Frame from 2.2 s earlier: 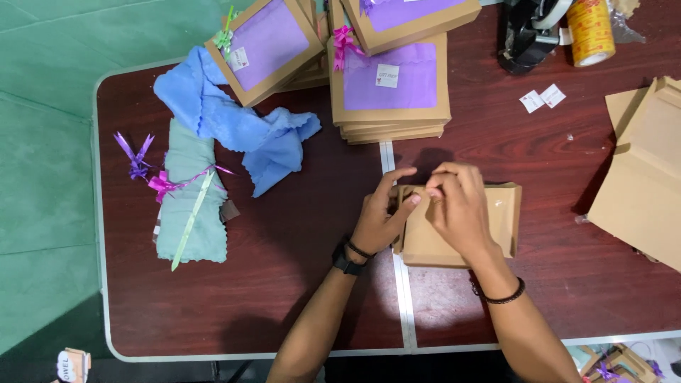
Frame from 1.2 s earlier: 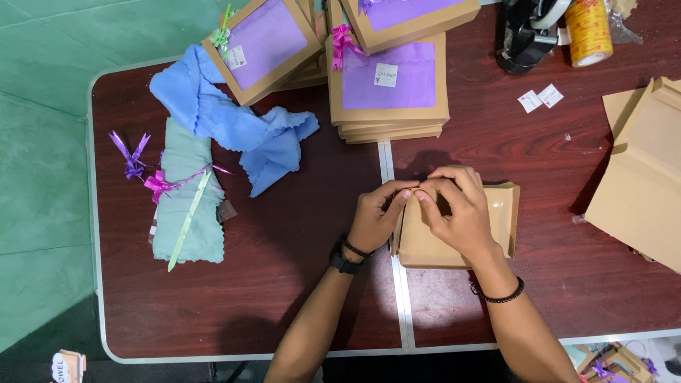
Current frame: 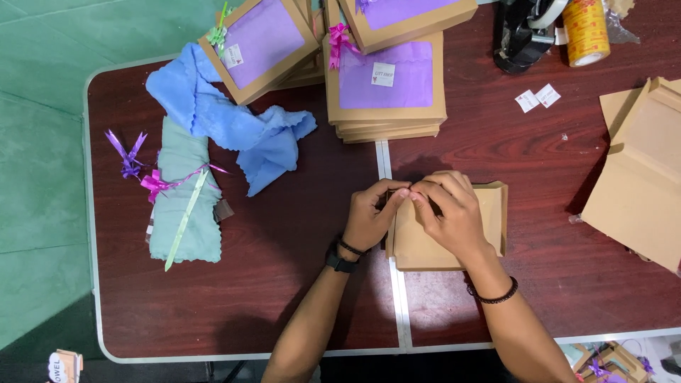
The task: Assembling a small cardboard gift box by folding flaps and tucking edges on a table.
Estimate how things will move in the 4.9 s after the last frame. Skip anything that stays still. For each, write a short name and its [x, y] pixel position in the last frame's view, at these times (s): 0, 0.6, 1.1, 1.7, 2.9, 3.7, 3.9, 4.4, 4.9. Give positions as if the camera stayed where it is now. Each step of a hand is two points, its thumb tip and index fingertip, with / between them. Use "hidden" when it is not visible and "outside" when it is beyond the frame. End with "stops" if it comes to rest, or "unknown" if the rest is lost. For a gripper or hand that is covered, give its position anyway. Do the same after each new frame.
small brown cardboard box: [447, 227] [424, 228] [411, 224] [406, 221] [407, 215] [416, 215] [419, 215] [426, 219] [431, 219]
left hand: [402, 188]/[412, 183] [387, 188]/[391, 183] [382, 184]/[385, 183] [372, 181]/[372, 181] [368, 176]/[371, 177] [380, 177]/[384, 177] [383, 180]/[387, 179] [392, 185]/[396, 184] [396, 188]/[401, 187]
right hand: [414, 190]/[414, 192] [418, 189]/[420, 192] [422, 189]/[425, 189] [436, 185]/[439, 183] [444, 174]/[449, 175] [433, 174]/[439, 178] [434, 176]/[438, 178] [435, 178]/[437, 183] [422, 184]/[424, 189]

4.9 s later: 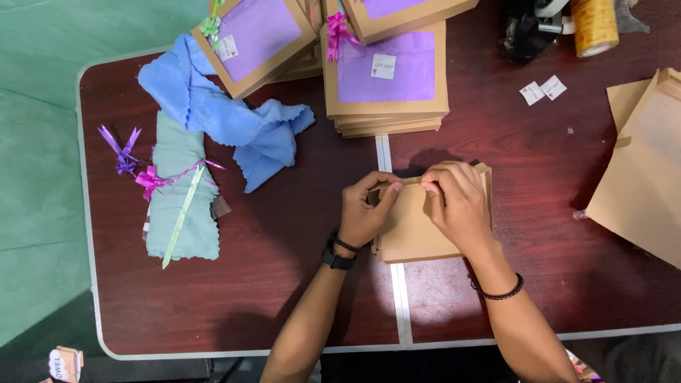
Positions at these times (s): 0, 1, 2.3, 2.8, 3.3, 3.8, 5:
small brown cardboard box: [432, 216] [438, 222] [407, 199] [403, 206] [398, 210] [401, 219] [405, 216]
left hand: [397, 184]/[401, 183] [402, 188]/[408, 187] [363, 173]/[368, 164] [366, 178]/[365, 171] [363, 177]/[363, 172] [382, 185]/[372, 189] [405, 238]/[442, 192]
right hand: [424, 180]/[426, 185] [413, 185]/[414, 191] [448, 175]/[453, 149] [438, 175]/[444, 168] [435, 171]/[436, 167] [429, 175]/[429, 170] [446, 171]/[441, 175]

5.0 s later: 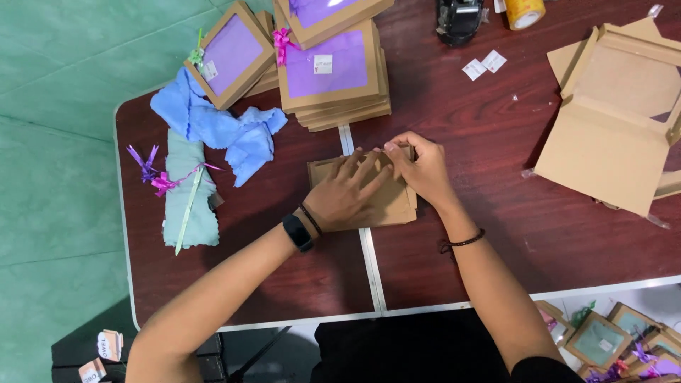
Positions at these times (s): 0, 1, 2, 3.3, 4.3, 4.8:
left hand: [373, 214]/[393, 166] [356, 169]/[356, 152] [359, 158]/[359, 158] [306, 178]/[303, 179] [296, 163]/[303, 165] [299, 163]/[306, 171]

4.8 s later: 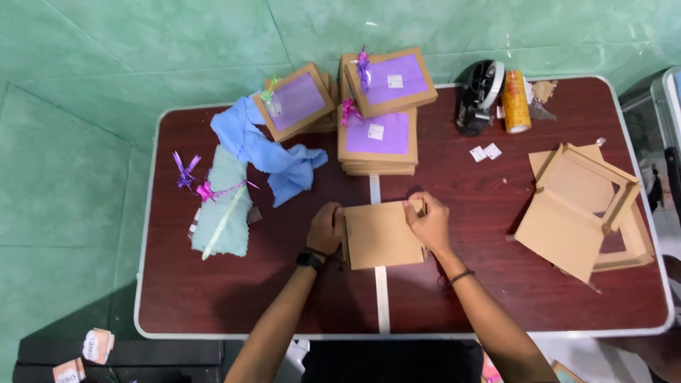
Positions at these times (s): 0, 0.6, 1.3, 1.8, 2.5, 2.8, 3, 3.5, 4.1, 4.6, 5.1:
small brown cardboard box: [383, 234] [388, 237] [383, 237] [384, 240] [391, 251] [390, 249] [390, 252] stops
left hand: [338, 206]/[342, 212] [344, 218]/[343, 219] [337, 215]/[340, 213] [338, 221]/[339, 216] [343, 240]/[353, 221] [345, 230]/[352, 221] [341, 228]/[350, 223] [349, 228]/[354, 229] [354, 229]/[357, 228] [350, 225]/[353, 224] [349, 223]/[353, 223]
right hand: [406, 206]/[410, 201] [408, 207]/[413, 201] [417, 207]/[422, 196] [423, 210]/[422, 206] [426, 231]/[420, 214] [422, 227]/[414, 215] [423, 222]/[417, 215] [418, 224]/[411, 219] [413, 227]/[413, 220] [411, 221]/[413, 220] [411, 221]/[414, 219]

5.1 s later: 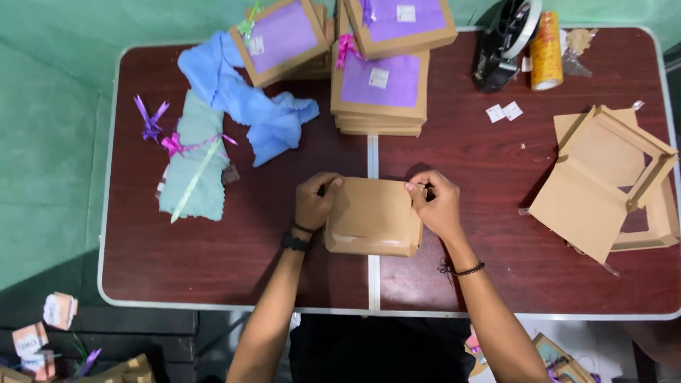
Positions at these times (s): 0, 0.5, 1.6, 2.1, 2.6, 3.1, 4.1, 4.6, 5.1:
small brown cardboard box: [373, 216] [372, 215] [379, 200] [377, 182] [378, 184] [382, 178] [380, 180] [385, 182] [389, 184]
left hand: [338, 177]/[342, 177] [339, 177]/[343, 177] [352, 171]/[351, 158] [352, 159]/[351, 145] [351, 156]/[351, 149] [367, 146]/[363, 143] [360, 152]/[363, 146] [366, 154]/[367, 149] [371, 156]/[371, 151]
right hand: [408, 185]/[412, 183] [409, 186]/[412, 184] [418, 168]/[419, 166] [420, 149]/[420, 149] [415, 153]/[416, 155] [422, 148]/[423, 147] [414, 152]/[416, 155] stops

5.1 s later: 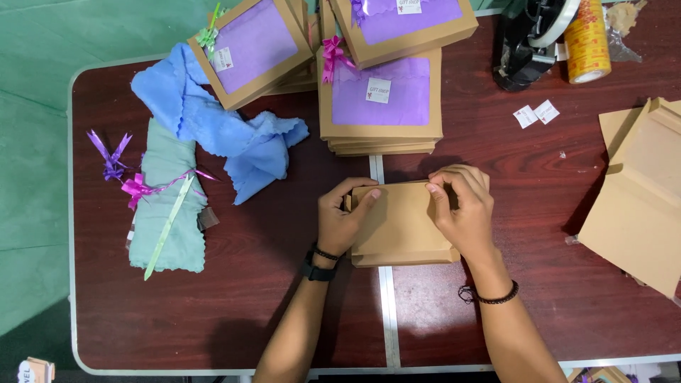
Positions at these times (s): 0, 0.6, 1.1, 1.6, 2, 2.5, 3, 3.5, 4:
small brown cardboard box: [404, 223] [405, 228] [408, 227] [410, 233] [413, 234] [418, 235] [422, 238] [428, 238] [432, 242]
left hand: [378, 189]/[377, 183] [383, 193]/[385, 189] [381, 192]/[383, 187] [387, 196]/[388, 192] [391, 196]/[392, 191] [396, 200]/[396, 196] [399, 204]/[401, 202] [397, 205]/[407, 188] [400, 212]/[413, 186]
right hand: [430, 181]/[433, 185] [426, 186]/[428, 191] [424, 187]/[426, 189] [423, 192]/[425, 196] [422, 194]/[424, 197] [414, 198]/[415, 202] [412, 199]/[411, 206] [414, 195]/[414, 199] [411, 201]/[410, 205]

